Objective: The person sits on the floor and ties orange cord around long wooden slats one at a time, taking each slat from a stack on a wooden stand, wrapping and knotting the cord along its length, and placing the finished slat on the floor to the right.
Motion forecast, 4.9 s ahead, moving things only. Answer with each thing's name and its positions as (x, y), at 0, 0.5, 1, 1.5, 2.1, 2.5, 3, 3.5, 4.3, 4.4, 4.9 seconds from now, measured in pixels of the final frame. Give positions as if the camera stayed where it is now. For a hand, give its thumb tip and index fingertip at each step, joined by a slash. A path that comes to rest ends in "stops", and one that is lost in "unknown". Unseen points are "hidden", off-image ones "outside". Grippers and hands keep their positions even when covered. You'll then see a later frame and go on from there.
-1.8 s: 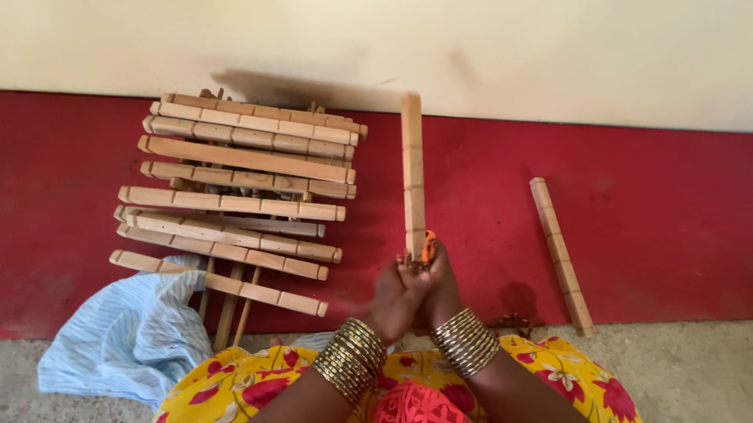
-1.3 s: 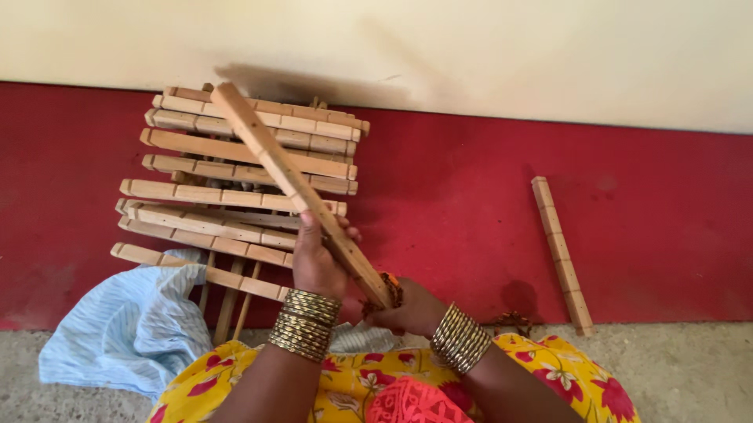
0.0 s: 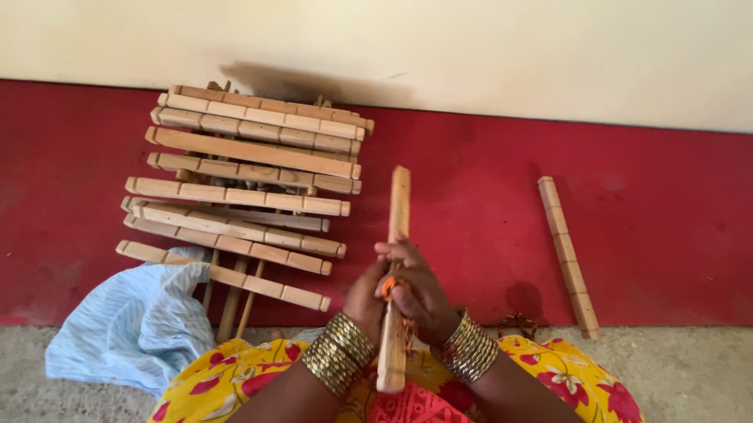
notched wooden slat: (397, 270) (394, 285) (429, 277) (399, 255) (406, 263) (388, 260) (392, 254) (416, 255) (406, 255) (408, 254) (415, 254)
orange cord bundle: (394, 294) (394, 305) (430, 250) (446, 259) (398, 275) (412, 247) (430, 243) hidden hidden hidden hidden
left hand: (376, 261)/(402, 270) (362, 249)/(395, 277) (363, 249)/(418, 250) (348, 228)/(349, 226) (334, 247)/(331, 228) (315, 238)/(323, 232) (318, 234)/(324, 223) (342, 233)/(359, 217) (335, 238)/(337, 216) (338, 236)/(344, 216) (357, 241)/(354, 237)
right hand: (395, 287)/(378, 290) (396, 292)/(380, 282) (430, 244)/(419, 253) (474, 217)/(456, 243) (415, 248)/(405, 253) (419, 234)/(418, 228) (432, 231)/(426, 240) (379, 255)/(373, 237) (371, 252)/(369, 237) (360, 261)/(357, 237) (446, 232)/(440, 243)

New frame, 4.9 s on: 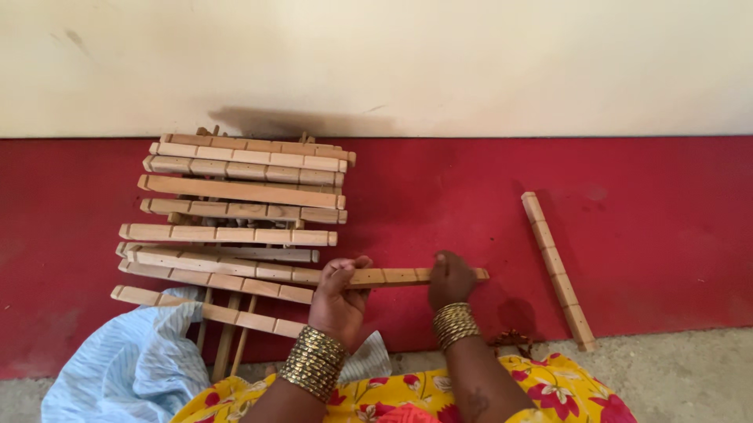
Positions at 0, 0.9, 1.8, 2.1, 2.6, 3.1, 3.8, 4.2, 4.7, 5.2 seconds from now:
notched wooden slat: (409, 276) (417, 273) (343, 216) (340, 226) (393, 265) (407, 287) (392, 284) (383, 281) (379, 281) (361, 266)
orange cord bundle: hidden hidden (393, 306) (391, 307) (383, 296) (384, 315) (410, 266) hidden hidden hidden
left hand: (349, 268)/(347, 264) (356, 258)/(352, 251) (354, 257)/(378, 255) (346, 257)/(368, 259) (369, 267)/(406, 278) (377, 272)/(410, 301) (401, 299)/(403, 285) (385, 276)/(386, 267) (356, 266)/(374, 268) (310, 259)/(335, 252)
right hand: (439, 252)/(435, 263) (392, 283)/(399, 262) (372, 325)/(377, 307) (363, 324)/(370, 303) (388, 295)/(379, 279) (392, 311)/(384, 310) (412, 251)/(405, 255) (407, 255)/(400, 262) (373, 276)/(365, 271) (422, 240)/(418, 248)

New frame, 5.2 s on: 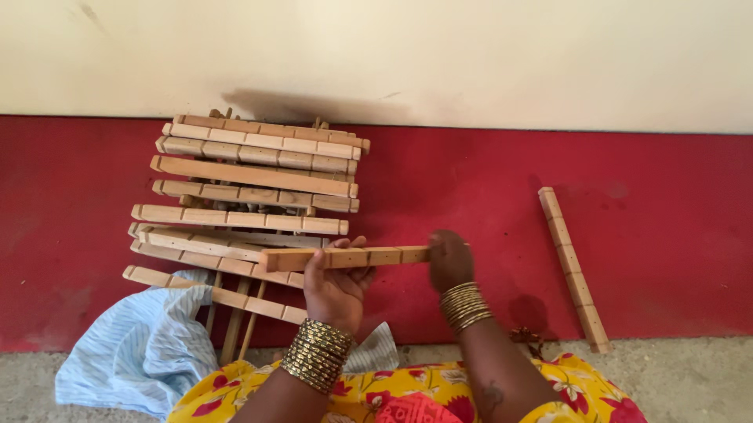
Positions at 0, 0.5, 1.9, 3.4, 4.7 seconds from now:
notched wooden slat: (371, 256) (397, 263) (413, 265) (391, 275) (378, 272)
orange cord bundle: hidden (465, 265) (449, 266) hidden (441, 278)
left hand: (319, 248)/(344, 241) (326, 255)/(363, 242) (350, 238)/(389, 216) (342, 236)/(348, 228) (310, 246)/(310, 238)
right hand: (433, 232)/(429, 241) (379, 253)/(377, 250) (447, 242)/(444, 253) (384, 247)/(382, 249) (436, 256)/(438, 274)

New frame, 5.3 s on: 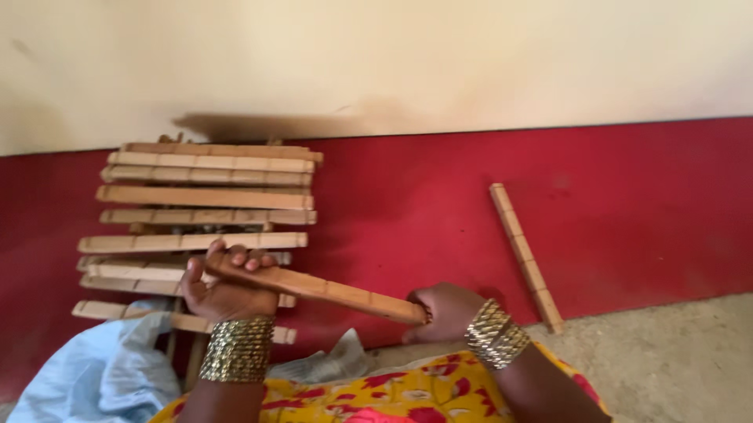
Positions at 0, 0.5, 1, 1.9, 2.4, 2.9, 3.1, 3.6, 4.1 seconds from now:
notched wooden slat: (327, 291) (407, 242) (467, 243) (504, 240) (515, 254) stops
notched wooden slat: (184, 322) (184, 322) (184, 322) (184, 322) (184, 322) (199, 290) (247, 248) (339, 270) (373, 289)
orange cord bundle: (424, 314) (463, 278) (487, 255) (505, 256) (330, 293) (357, 296) (369, 297) (381, 269) (394, 241)
left hand: (192, 256)/(220, 246) (404, 248)/(406, 246) (480, 257)/(484, 263) (474, 277)/(471, 273) (302, 284)/(273, 302) (302, 274)/(302, 284) (329, 263)/(333, 258) (367, 277)/(387, 285) (380, 299)/(401, 305)
right hand: (409, 341)/(418, 315) (446, 297)/(464, 292) (483, 257)/(489, 251) (498, 250)/(506, 248) (336, 303)/(326, 290) (329, 308)/(321, 292) (373, 316)/(353, 289) (370, 314)/(360, 301) (401, 250)/(389, 241)

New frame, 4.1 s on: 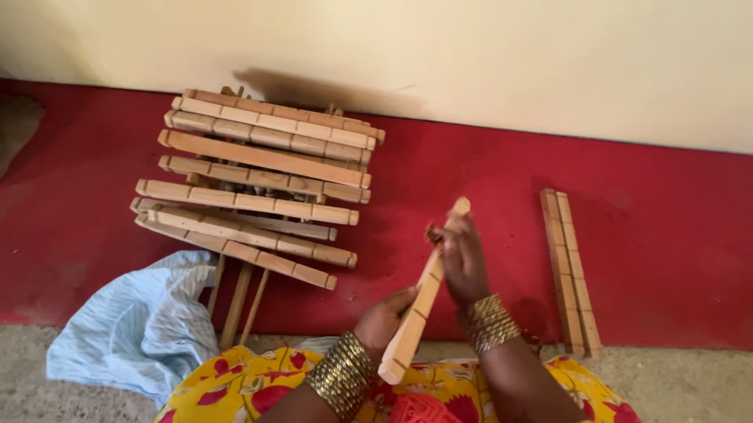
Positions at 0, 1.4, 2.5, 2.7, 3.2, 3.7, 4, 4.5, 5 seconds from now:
notched wooden slat: (428, 286) (421, 274) (411, 262) (411, 258) (412, 261) (414, 259) (421, 258) (423, 260) (422, 265)
orange cord bundle: (435, 235) hidden (438, 268) (449, 261) (422, 264) (387, 267) (362, 270) (458, 267) hidden
left hand: (411, 291)/(431, 301) (355, 267)/(374, 255) (354, 252)/(365, 256) (358, 260)/(359, 249) (334, 245)/(352, 234) (341, 242)/(352, 232) (350, 252)/(377, 256) (361, 258)/(368, 249) (348, 248)/(360, 237)
right hand: (442, 245)/(430, 234) (383, 300)/(377, 282) (450, 235)/(436, 251) (472, 224)/(457, 237) (399, 250)/(396, 255) (397, 248)/(396, 248) (364, 258)/(366, 258) (465, 231)/(456, 245) (359, 263)/(357, 253)

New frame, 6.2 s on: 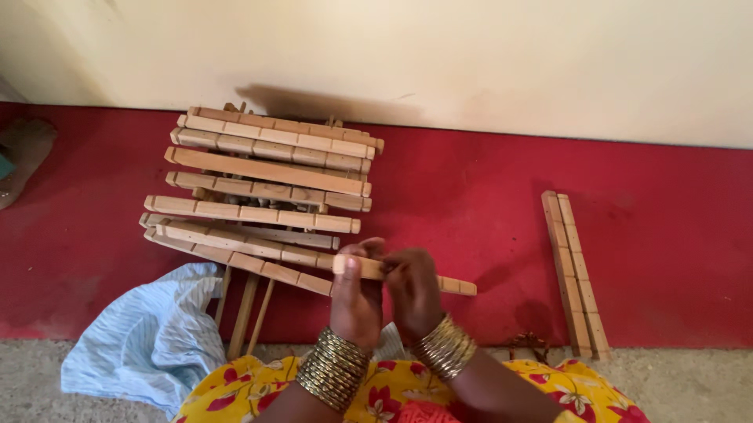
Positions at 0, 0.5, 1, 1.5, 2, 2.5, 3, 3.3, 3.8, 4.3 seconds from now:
notched wooden slat: (408, 277) (399, 270) (407, 265) (444, 270) (439, 277) (419, 271) (374, 245) (318, 219) (370, 251) (390, 268)
orange cord bundle: hidden hidden hidden hidden (401, 281) (408, 272) (414, 264) (425, 269) (378, 289) (392, 293)
left hand: (346, 254)/(359, 253) (320, 240)/(347, 247) (334, 246)/(370, 221) (364, 241)/(390, 231) (378, 255)/(382, 252) (364, 254)/(363, 241) (398, 255)/(401, 240) (324, 229)/(342, 216) (358, 241)/(383, 253) (379, 263)/(401, 261)
right hand: (404, 265)/(400, 262) (445, 257)/(438, 266) (326, 252)/(321, 228) (438, 256)/(433, 253) (410, 272)/(411, 259) (439, 281)/(436, 260) (418, 273)/(417, 247) (422, 277)/(421, 262) (396, 320)/(382, 283) (395, 311)/(375, 278)

